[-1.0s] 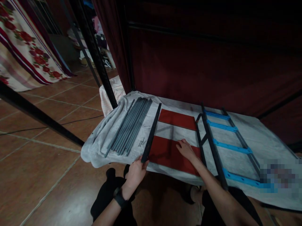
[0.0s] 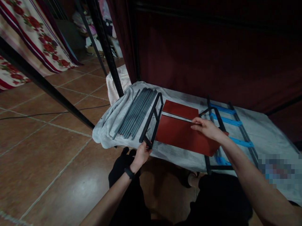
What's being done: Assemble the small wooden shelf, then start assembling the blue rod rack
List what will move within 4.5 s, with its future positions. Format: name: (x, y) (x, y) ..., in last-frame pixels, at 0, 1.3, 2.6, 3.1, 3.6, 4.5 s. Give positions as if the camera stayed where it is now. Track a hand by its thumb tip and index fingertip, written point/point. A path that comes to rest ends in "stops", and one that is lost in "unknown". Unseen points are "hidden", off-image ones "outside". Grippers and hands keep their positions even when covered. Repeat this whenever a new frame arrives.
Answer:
black metal side frame: (153, 121) (156, 118) (159, 118) (153, 118) (152, 118) (151, 117)
wide red-brown wooden board: (188, 135) (182, 145) (180, 147) (178, 148) (173, 145) (172, 149)
left hand: (150, 150)/(151, 144) (150, 148)/(152, 143) (152, 145)/(154, 142) (141, 130)/(145, 129) (144, 129)/(146, 132) (148, 131)/(148, 130)
right hand: (191, 127)/(192, 128) (187, 141)/(187, 138) (166, 140)/(154, 129) (163, 140)/(153, 130) (162, 138)/(153, 130) (163, 140)/(158, 127)

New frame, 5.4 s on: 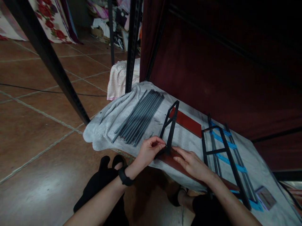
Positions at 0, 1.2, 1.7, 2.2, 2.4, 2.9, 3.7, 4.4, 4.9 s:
left hand: (166, 145)/(164, 145) (165, 147)/(166, 148) (167, 148)/(168, 151) (166, 146)/(167, 147) (166, 148)/(167, 149) (167, 148)/(165, 148) (167, 147)/(167, 146) (164, 147)/(165, 148) (166, 145)/(168, 146)

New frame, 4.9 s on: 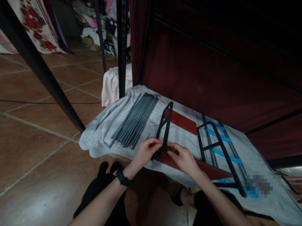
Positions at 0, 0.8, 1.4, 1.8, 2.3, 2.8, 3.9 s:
left hand: (161, 144)/(163, 145) (162, 146)/(162, 144) (163, 146)/(163, 146) (164, 146)/(163, 145) (163, 145)/(164, 144) (149, 155)/(154, 152) (145, 142)/(147, 141)
right hand: (169, 152)/(165, 147) (170, 152)/(165, 147) (170, 152)/(165, 147) (170, 152)/(166, 147) (170, 151)/(167, 138) (170, 152)/(159, 143) (171, 151)/(162, 144)

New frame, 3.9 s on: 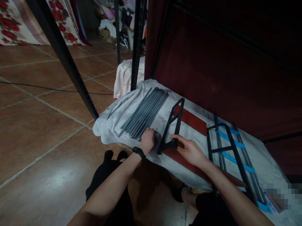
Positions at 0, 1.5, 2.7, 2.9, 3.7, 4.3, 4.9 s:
wide red-brown wooden board: (197, 168) (190, 167) (192, 171) (192, 171) (195, 170) (196, 168) (197, 169)
left hand: (152, 136)/(154, 135) (155, 151)/(158, 151) stops

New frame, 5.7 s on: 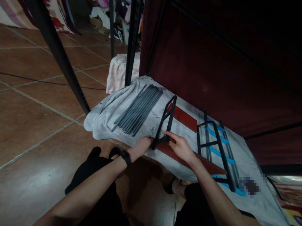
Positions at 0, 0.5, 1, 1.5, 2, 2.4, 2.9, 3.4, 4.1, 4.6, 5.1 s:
left hand: (150, 143)/(153, 145) (150, 143)/(153, 145) (151, 144)/(154, 144) (151, 144)/(154, 145) (151, 145)/(154, 145) (150, 144)/(154, 145) (150, 145)/(155, 145) (150, 137)/(152, 138) (153, 134)/(154, 134) (185, 158)/(177, 154) (243, 217)/(244, 216)
right hand: (170, 143)/(162, 133) (172, 142)/(163, 133) (173, 142)/(164, 132) (170, 141)/(163, 133) (169, 142)/(161, 133) (171, 142)/(161, 133) (170, 142)/(161, 133) (169, 142)/(161, 132) (204, 196)/(198, 180) (233, 205)/(221, 191) (266, 225)/(242, 209)

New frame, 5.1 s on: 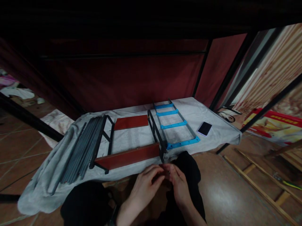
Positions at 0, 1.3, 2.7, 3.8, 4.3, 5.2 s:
left hand: (159, 174)/(162, 171) (156, 151)/(160, 143) (161, 154)/(159, 142) (156, 151)/(159, 150) stops
right hand: (172, 166)/(164, 166) (165, 147)/(161, 147) (166, 148)/(161, 149) stops

